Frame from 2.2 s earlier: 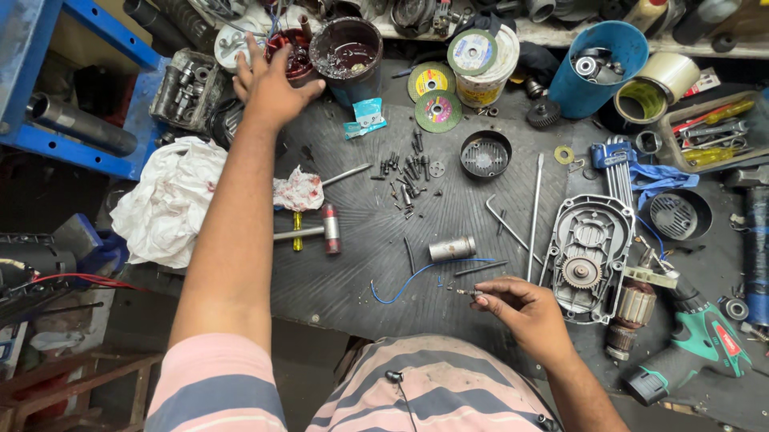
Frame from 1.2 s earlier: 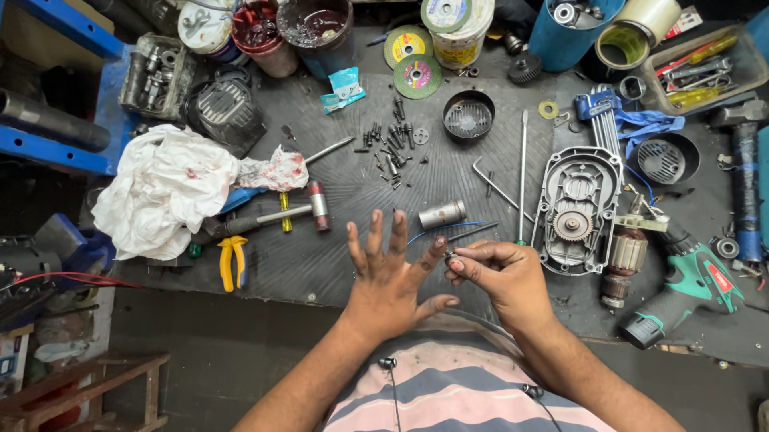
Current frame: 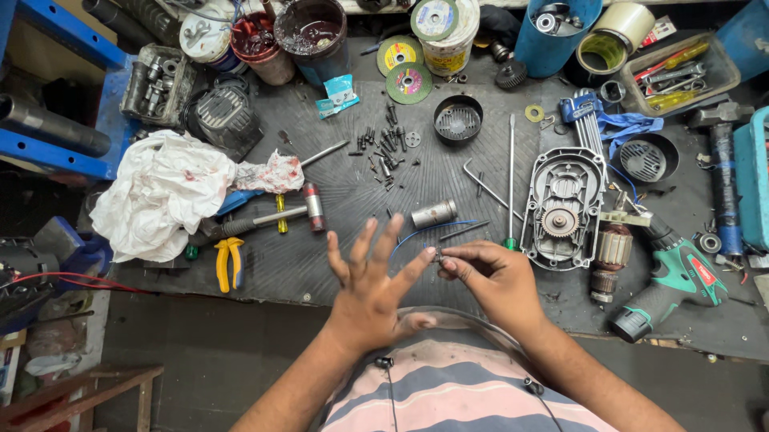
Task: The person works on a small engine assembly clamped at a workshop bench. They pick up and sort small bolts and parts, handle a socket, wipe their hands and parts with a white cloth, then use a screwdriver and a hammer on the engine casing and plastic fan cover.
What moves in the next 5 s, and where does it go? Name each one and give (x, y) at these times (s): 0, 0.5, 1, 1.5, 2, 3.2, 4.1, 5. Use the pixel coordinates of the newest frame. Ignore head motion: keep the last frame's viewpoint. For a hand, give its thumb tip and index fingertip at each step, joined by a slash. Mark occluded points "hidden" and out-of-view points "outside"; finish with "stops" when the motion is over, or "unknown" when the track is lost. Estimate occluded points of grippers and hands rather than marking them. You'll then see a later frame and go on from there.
small dark bolt: (439, 257) (433, 257) (430, 279) (403, 276) (279, 358) (39, 398) hidden hidden
left hand: (433, 316)/(429, 253) (407, 277)/(417, 239) (427, 308)/(408, 276) (408, 314)/(400, 281) (286, 391)/(252, 374) (92, 383)/(14, 394) outside outside
right hand: (451, 265)/(445, 254) (451, 265)/(448, 251) (450, 286)/(444, 275) (423, 282)/(420, 277) (297, 355)/(297, 354) (53, 385)/(61, 382) outside outside

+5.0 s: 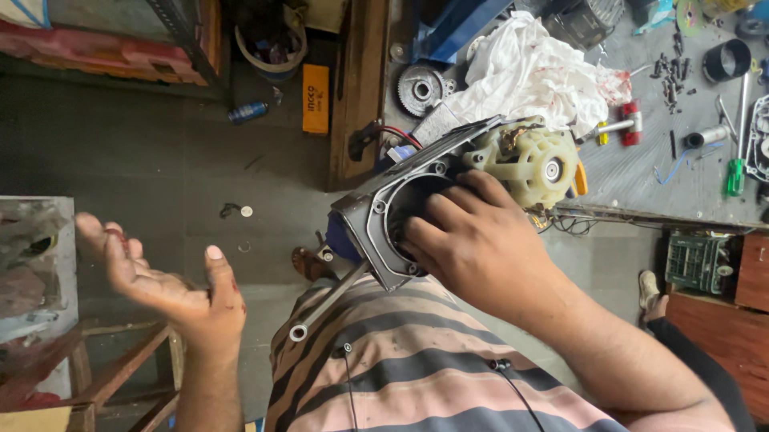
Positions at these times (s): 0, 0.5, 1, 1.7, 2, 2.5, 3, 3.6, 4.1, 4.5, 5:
large stained white cloth: (523, 78) (523, 78) (523, 78) (525, 85) (616, 135) (606, 157) (733, 149) (693, 142) (662, 188) (568, 29) (538, 73)
left hand: (210, 253)/(113, 237) (194, 266)/(90, 260) unknown
right hand: (409, 248)/(428, 240) (415, 255)/(423, 241) (473, 290)/(492, 263) (636, 269)/(661, 245) (665, 231)/(702, 193) (646, 156)/(634, 151) (742, 169)/(738, 148) (727, 214)/(699, 186) outside outside outside

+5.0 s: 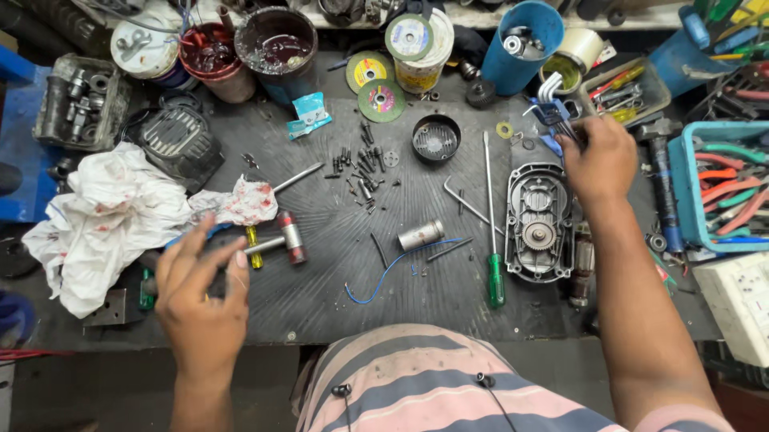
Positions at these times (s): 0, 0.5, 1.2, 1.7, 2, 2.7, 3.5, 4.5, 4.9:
hex key set in blue holder: (554, 115) (394, 311) (405, 344) (403, 324) (405, 305) (399, 258) stops
long silver hex key: hidden hidden (375, 319) (372, 322) (272, 300) (259, 386) outside outside outside
left hand: (242, 257)/(240, 242) (364, 313)/(367, 284) (378, 335)/(389, 300) (384, 326)/(385, 313) (203, 297)/(204, 289) (227, 376)/(226, 372) outside outside outside
right hand: (551, 132)/(571, 127) (428, 318)/(409, 293) (420, 370)/(412, 371) (419, 346)/(414, 357) (430, 326)/(427, 319) (294, 391)/(271, 378) outside outside outside

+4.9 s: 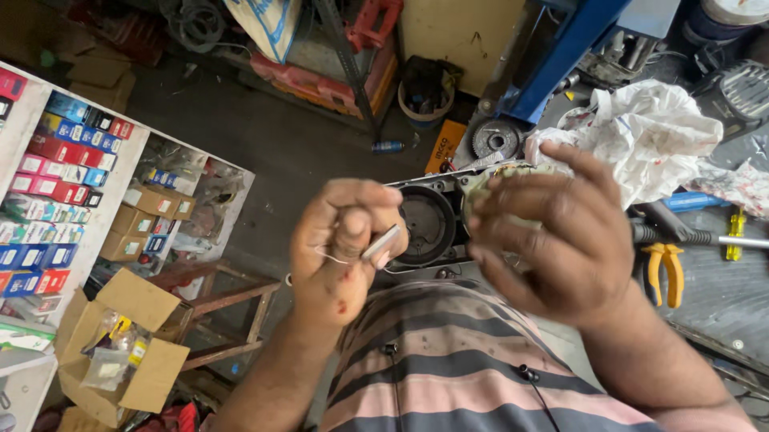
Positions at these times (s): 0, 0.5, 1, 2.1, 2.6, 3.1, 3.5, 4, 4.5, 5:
long silver hex key: (380, 244) (387, 236) (357, 259) (385, 325) outside outside outside outside (642, 277) (434, 346)
small dark bolt: hidden hidden hidden hidden outside outside outside outside (669, 279) (443, 317)
small dark washer: hidden hidden hidden hidden hidden hidden hidden outside (661, 274) (443, 319)
left hand: (345, 226)/(389, 201) (386, 261)/(409, 230) (382, 247)/(396, 237) (259, 295)/(292, 290) outside outside outside outside (653, 280)/(657, 257) (439, 347)/(443, 316)
right hand: (484, 245)/(493, 232) (427, 282)/(426, 246) (409, 255)/(409, 245) (446, 337)/(437, 311) outside outside outside outside (671, 296)/(691, 289) (457, 327)/(460, 319)

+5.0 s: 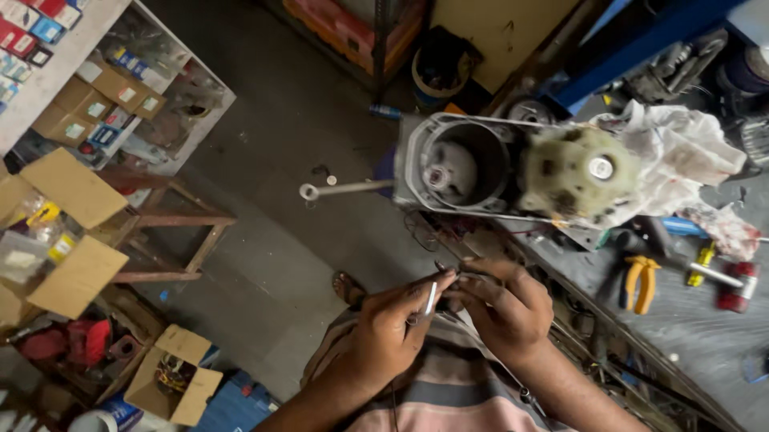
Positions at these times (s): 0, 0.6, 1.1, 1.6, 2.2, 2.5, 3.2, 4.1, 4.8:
long silver hex key: (430, 300) (298, 172) (257, 105) (312, 70) (406, 136) (427, 151) (461, 161) (456, 225) (461, 157)
small dark bolt: (449, 272) hidden hidden hidden hidden hidden hidden hidden (485, 155)
small dark washer: (447, 275) hidden hidden hidden hidden hidden hidden hidden (439, 179)
left hand: (433, 303)/(449, 272) (305, 183)/(325, 176) (242, 88)/(275, 97) (326, 90)/(335, 86) (448, 172)/(459, 142) (443, 187)/(477, 170) (487, 184)/(502, 158) (494, 203)/(503, 157) (424, 162)/(443, 145)
right hand: (459, 287)/(468, 278) (467, 203)/(451, 181) (459, 212)/(444, 180) (435, 196)/(448, 197) (450, 213)/(454, 205) (452, 205)/(447, 184) (440, 190)/(465, 188) (436, 201)/(451, 197) (624, 262)/(669, 259)

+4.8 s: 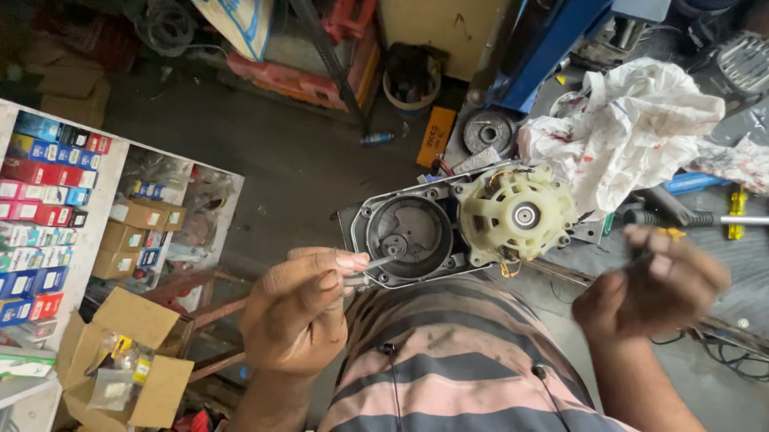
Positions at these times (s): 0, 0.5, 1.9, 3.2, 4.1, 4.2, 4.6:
long silver hex key: (370, 264) (384, 252) (369, 272) hidden hidden (406, 261) (354, 284)
small dark bolt: (393, 253) (405, 249) (421, 256) hidden (423, 260) (424, 257) (428, 250)
left hand: (345, 274)/(339, 273) (359, 250)/(352, 251) (388, 302)/(393, 300) (375, 291)/(429, 245) (321, 300)/(346, 297) (334, 312)/(353, 306) (331, 283)/(366, 275)
right hand: (605, 275)/(651, 260) (556, 203)/(569, 187) (545, 196)/(549, 189) (507, 310)/(539, 228) (431, 314)/(416, 300) stops

